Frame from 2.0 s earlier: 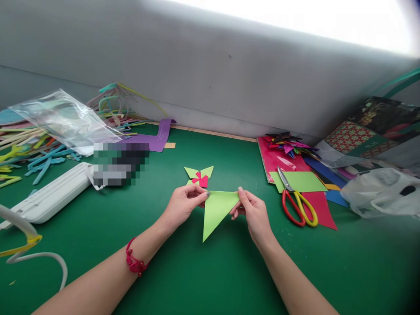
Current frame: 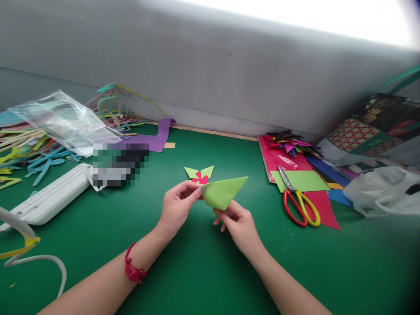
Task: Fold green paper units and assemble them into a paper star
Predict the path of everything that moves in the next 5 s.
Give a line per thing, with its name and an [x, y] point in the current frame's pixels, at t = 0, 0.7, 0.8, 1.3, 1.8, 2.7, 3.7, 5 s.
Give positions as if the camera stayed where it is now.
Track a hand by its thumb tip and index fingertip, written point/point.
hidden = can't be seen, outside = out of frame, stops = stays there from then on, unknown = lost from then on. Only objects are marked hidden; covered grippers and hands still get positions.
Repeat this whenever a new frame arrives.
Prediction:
folded green paper triangle: [223, 192] [232, 217] [233, 215] [220, 205] [217, 198] [214, 196] [220, 188] [219, 190]
left hand: [204, 189]/[203, 190] [214, 206]/[216, 209] [214, 206]/[216, 209] [213, 196]/[216, 202] [212, 197]/[209, 207] [211, 194]/[213, 198] [209, 205]/[220, 196] [206, 192]/[207, 176]
right hand: [218, 211]/[213, 209] [243, 190]/[236, 189] [238, 193]/[237, 182] [238, 193]/[234, 188] [229, 195]/[228, 195] [227, 194]/[227, 199] [232, 188]/[231, 192] [230, 189]/[231, 190]

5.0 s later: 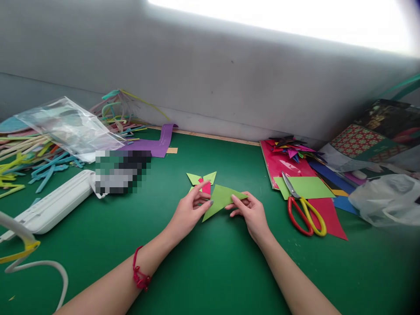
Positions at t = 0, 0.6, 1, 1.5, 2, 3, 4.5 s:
folded green paper triangle: [222, 199] [219, 208] [222, 215] [224, 219] [228, 213] [216, 212] [218, 218]
left hand: [209, 201]/[210, 184] [212, 203]/[213, 194] [215, 210]/[218, 203] [217, 213]/[221, 200] [206, 211]/[226, 207] [215, 222]/[220, 224] [212, 222]/[216, 217]
right hand: [234, 198]/[234, 198] [232, 200]/[229, 202] [236, 197]/[233, 199] [240, 196]/[234, 202] [233, 202]/[231, 199] [229, 219]/[224, 222] [227, 218]/[229, 224]

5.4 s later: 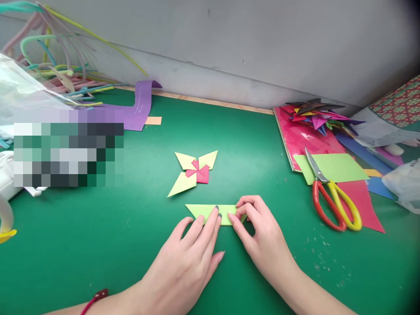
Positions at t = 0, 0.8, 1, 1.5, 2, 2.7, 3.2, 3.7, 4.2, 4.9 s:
left hand: [219, 252]/[224, 222] [218, 255]/[229, 223] [216, 260]/[226, 230] [219, 260]/[225, 233] [220, 261]/[226, 230] [226, 267]/[223, 229] [223, 267]/[213, 231] [223, 262]/[227, 224] [223, 263]/[227, 223] [222, 266]/[223, 224]
right hand: [237, 216]/[237, 222] [236, 216]/[238, 222] [235, 215]/[237, 221] [236, 215]/[237, 220] [233, 218]/[234, 217] [235, 219]/[231, 216] [235, 218]/[231, 217] [235, 218]/[231, 217] [236, 223]/[232, 217] [246, 224]/[233, 216]

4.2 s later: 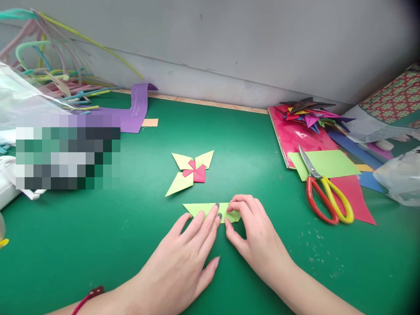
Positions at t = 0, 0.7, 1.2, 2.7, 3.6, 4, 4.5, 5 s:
folded green paper triangle: [215, 213] [215, 213] [216, 213] [222, 219] [217, 201] [212, 216] [219, 225] [223, 214]
left hand: [220, 259]/[224, 220] [219, 262]/[220, 222] [212, 246]/[205, 223] [213, 227]/[211, 220] [211, 213]/[214, 189] [207, 204]/[188, 217] [209, 204]/[193, 219] [206, 203]/[208, 194]
right hand: [233, 220]/[228, 214] [242, 220]/[229, 213] [251, 207]/[245, 203] [238, 201]/[230, 201] [232, 202]/[236, 206] [228, 222]/[224, 214] [236, 216]/[236, 220] [236, 205]/[236, 207]

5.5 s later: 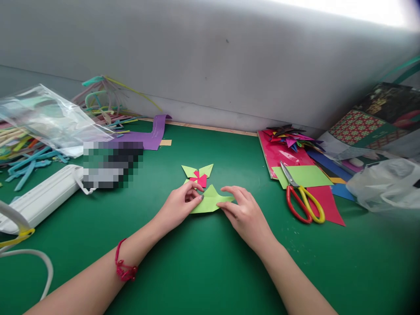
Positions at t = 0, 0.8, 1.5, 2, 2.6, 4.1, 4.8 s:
left hand: [202, 196]/[203, 193] [205, 215]/[208, 218] [202, 209]/[203, 213] [203, 207]/[202, 211] [202, 210]/[208, 208] [221, 246]/[217, 215] [221, 246]/[221, 215]

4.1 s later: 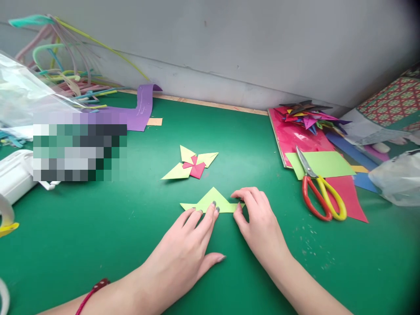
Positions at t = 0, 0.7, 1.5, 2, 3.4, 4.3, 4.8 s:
folded green paper triangle: [213, 202] [213, 202] [213, 203] [213, 203] [221, 193] [215, 196] [214, 189]
left hand: [224, 254]/[219, 213] [224, 254]/[224, 215] [206, 250]/[192, 213] [198, 220]/[189, 222] [223, 201]/[223, 198] [222, 196]/[219, 198] [224, 199]/[224, 191]
right hand: [238, 205]/[232, 198] [234, 208]/[231, 199] [232, 207]/[230, 199] [235, 209]/[229, 199] [231, 200]/[226, 202] [234, 215]/[220, 212] [233, 203]/[230, 203]

